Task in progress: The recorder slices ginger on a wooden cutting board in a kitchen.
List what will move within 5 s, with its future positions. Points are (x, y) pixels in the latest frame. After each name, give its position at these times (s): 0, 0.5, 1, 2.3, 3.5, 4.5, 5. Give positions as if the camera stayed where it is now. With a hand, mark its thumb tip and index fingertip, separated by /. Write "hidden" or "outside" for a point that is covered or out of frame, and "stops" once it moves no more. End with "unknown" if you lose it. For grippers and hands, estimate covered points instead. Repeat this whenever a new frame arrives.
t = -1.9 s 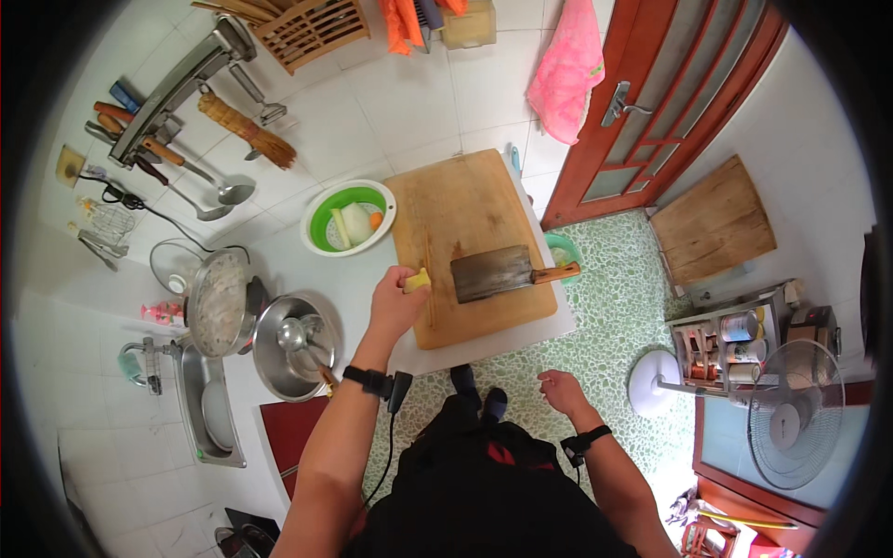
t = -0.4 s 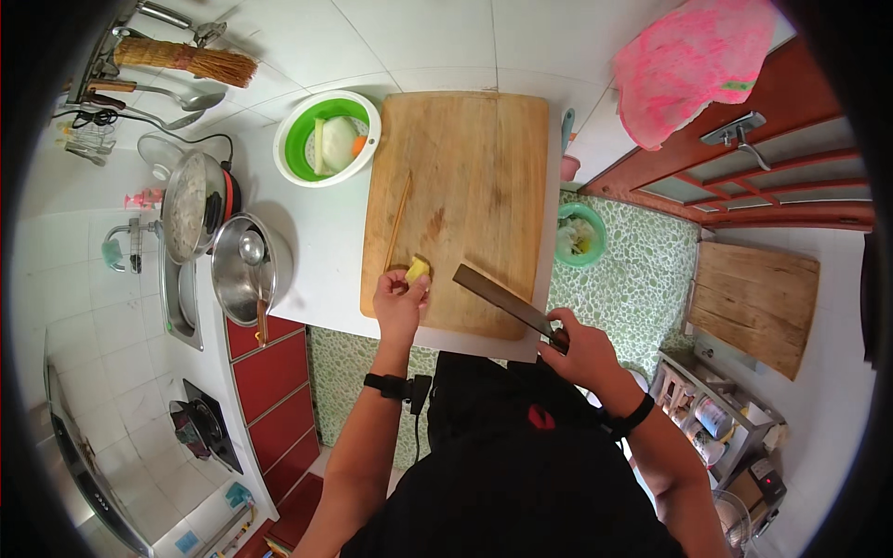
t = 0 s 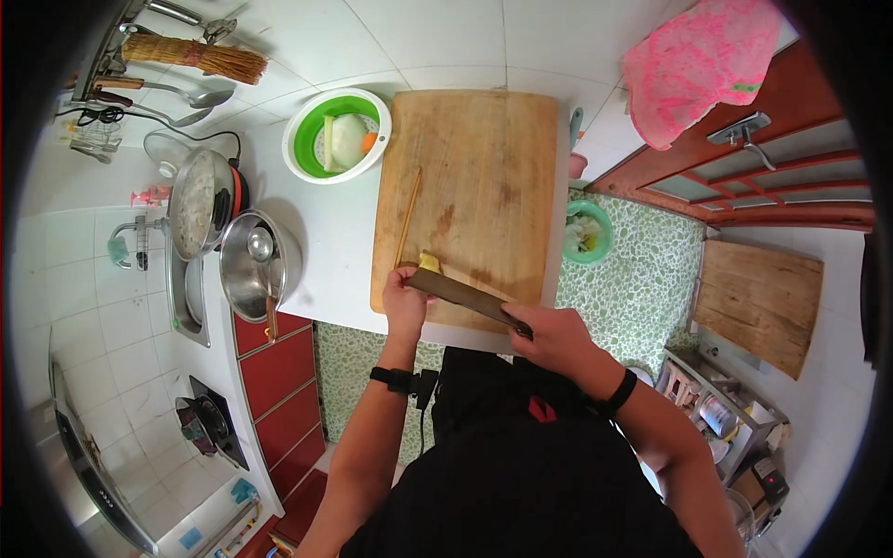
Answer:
cleaver with wooden handle: (467, 297) (460, 292) (456, 290) (480, 302) (495, 294) (489, 277) (490, 284)
peeled ginger piece: hidden hidden hidden (392, 283) (361, 157) (361, 157) hidden
pale scallion stalk: (328, 142) (328, 142) (328, 142) (328, 142) (328, 142) (307, 126) (445, 204)
left hand: (422, 276)/(419, 269) (419, 281)/(417, 272) (423, 284)/(422, 273) (397, 289)/(390, 279) (373, 192)/(370, 186) (314, 150)/(312, 149) (424, 232)/(414, 221)
right hand: (516, 333)/(510, 309) (510, 332)/(501, 307) (510, 330)/(504, 306) (522, 342)/(519, 313) (530, 346)/(533, 320) (524, 335)/(528, 308) (515, 340)/(520, 313)

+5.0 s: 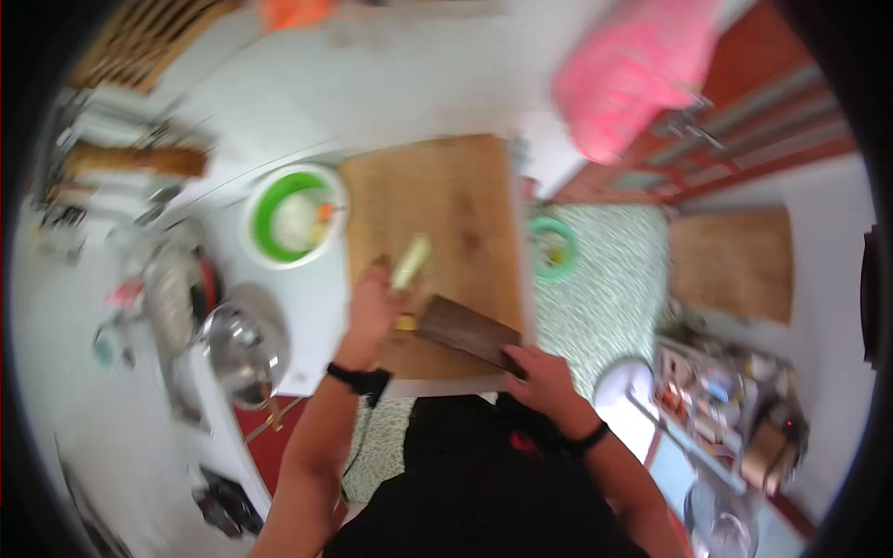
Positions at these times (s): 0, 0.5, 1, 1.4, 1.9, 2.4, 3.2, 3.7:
cleaver with wooden handle: (472, 333) (486, 299) (455, 275) (478, 306) (488, 308) hidden hidden hidden
pale scallion stalk: (410, 262) (370, 251) (375, 226) hidden hidden hidden hidden hidden
left hand: (395, 292)/(383, 283) (346, 274)/(335, 265) (366, 248)/(353, 238) (392, 264)/(382, 251) (454, 345)/(459, 337) (529, 380)/(523, 373) (604, 450)/(598, 449) (603, 501)/(604, 499)
right hand: (507, 376)/(506, 349) (471, 323)/(475, 317) (450, 288)/(452, 286) (467, 321)/(473, 311) (542, 417)/(540, 412) (535, 508)/(536, 502) (506, 543)/(507, 536) (508, 547)/(506, 540)

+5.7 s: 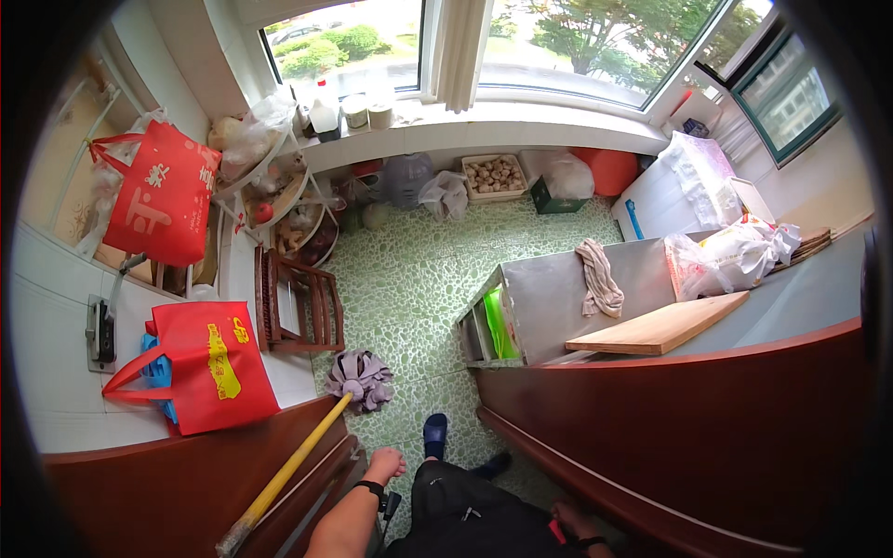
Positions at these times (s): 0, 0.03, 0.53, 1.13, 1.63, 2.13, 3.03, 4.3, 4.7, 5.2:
left hand: (398, 454)/(401, 458) (403, 451)/(405, 453) (404, 456)/(408, 462) (407, 452)/(407, 456) (427, 396)/(431, 402) (397, 397)/(399, 405) (382, 412)/(377, 410) (377, 417)/(374, 410) (386, 405)/(389, 402) (419, 432)/(418, 427)
right hand: (552, 509)/(548, 510) (554, 507)/(549, 508) (564, 508)/(561, 502) (552, 537)/(548, 536) (543, 520)/(535, 526) (526, 512)/(519, 518) (508, 510)/(504, 508) (496, 522)/(493, 516) (501, 534)/(497, 528) (509, 547)/(506, 546)

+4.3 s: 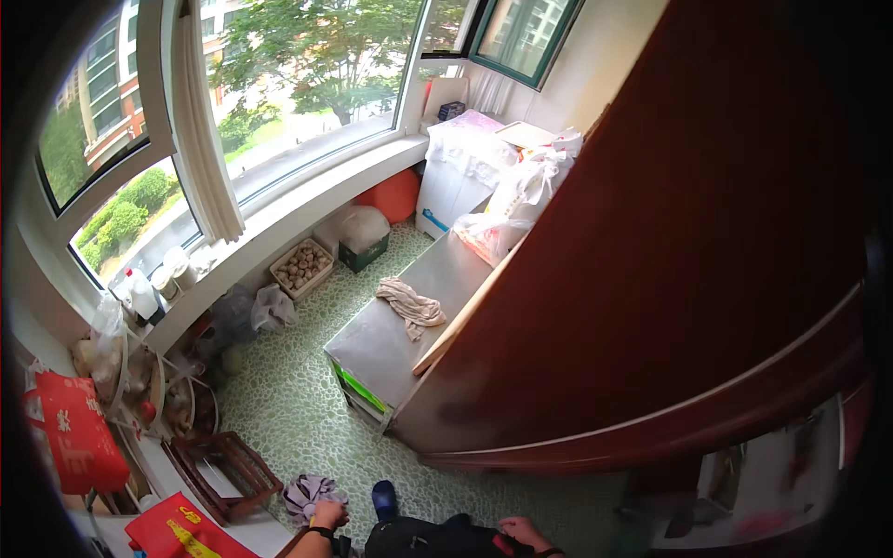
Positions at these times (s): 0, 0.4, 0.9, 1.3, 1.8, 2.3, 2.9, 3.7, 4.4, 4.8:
left hand: (343, 520)/(337, 515) (339, 505)/(340, 502) (379, 507)/(376, 505) (498, 456)/(490, 459) (611, 406)/(605, 408) (608, 384)/(604, 385) (646, 384)/(641, 384) (657, 372)/(653, 373) (699, 403)/(695, 401) (705, 452)/(706, 453)
right hand: (500, 525)/(494, 523) (514, 529)/(507, 527) (536, 531)/(534, 532) (572, 485)/(567, 485) (557, 547)/(554, 549) (577, 525)/(573, 524) (698, 462)/(694, 464) (696, 463)/(696, 469) (696, 464)/(700, 467) (691, 486)/(694, 491)

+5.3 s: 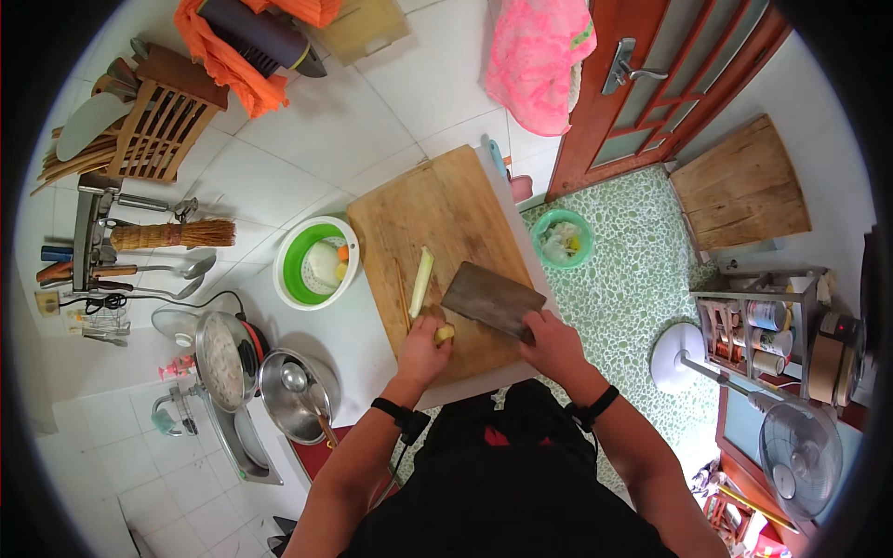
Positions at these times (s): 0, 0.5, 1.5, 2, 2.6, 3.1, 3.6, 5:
cleaver with wooden handle: (495, 301) (507, 289) (495, 295) (499, 294) (497, 297) (498, 300) (496, 302) (445, 316)
peeled ginger piece: (445, 333) (455, 279) (446, 274) stops
pair of wooden chopsticks: (402, 296) (402, 296) (389, 280) (367, 341) (318, 437) (309, 422) stops
left hand: (449, 338)/(443, 324) (457, 289)/(449, 275) (397, 310)/(387, 306) (383, 351)/(371, 345) (331, 438)/(329, 442) (306, 414)/(301, 419) (434, 299)/(421, 278) (429, 310)/(426, 302)
right hand: (527, 343)/(531, 325) (537, 342)/(545, 327) (526, 342)/(534, 331) (532, 339)/(540, 329) (537, 339)/(543, 331) (536, 345)/(541, 335) (537, 348)/(541, 338) (496, 360)/(494, 336)

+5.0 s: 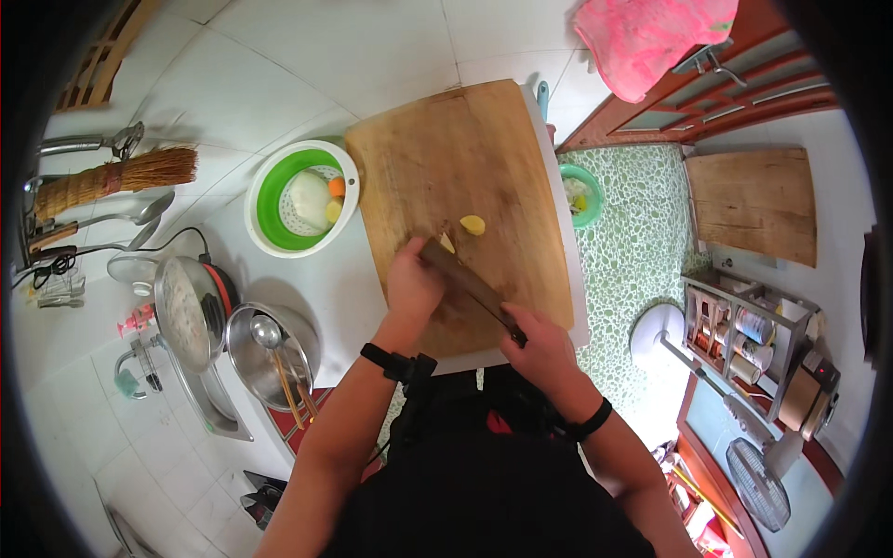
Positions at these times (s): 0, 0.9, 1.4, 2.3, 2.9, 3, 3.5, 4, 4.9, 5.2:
cleaver with wooden handle: (466, 282) (464, 284) (473, 277) (464, 290) (475, 286) (463, 294) (473, 281) (462, 293) (456, 309) (458, 300)
pale scallion stalk: (442, 248) (442, 272) (445, 275) (439, 281) (441, 283) (439, 285) (439, 292) stops
left hand: (434, 263)/(431, 252) (443, 258)/(442, 253) (444, 257)/(437, 258) (440, 263)/(436, 262) (439, 271)/(437, 265) (437, 273)/(436, 265) (442, 278)/(436, 279) (438, 279)/(432, 276) (441, 289)/(435, 276) (444, 290)/(438, 278)
right hand: (511, 334)/(512, 305) (493, 342)/(495, 310) (501, 326)/(499, 297) (497, 338)/(497, 308) (503, 333)/(500, 305) (501, 345)/(499, 315) (497, 332)/(496, 306) (501, 341)/(498, 316) (501, 355)/(496, 329) (498, 350)/(495, 322)

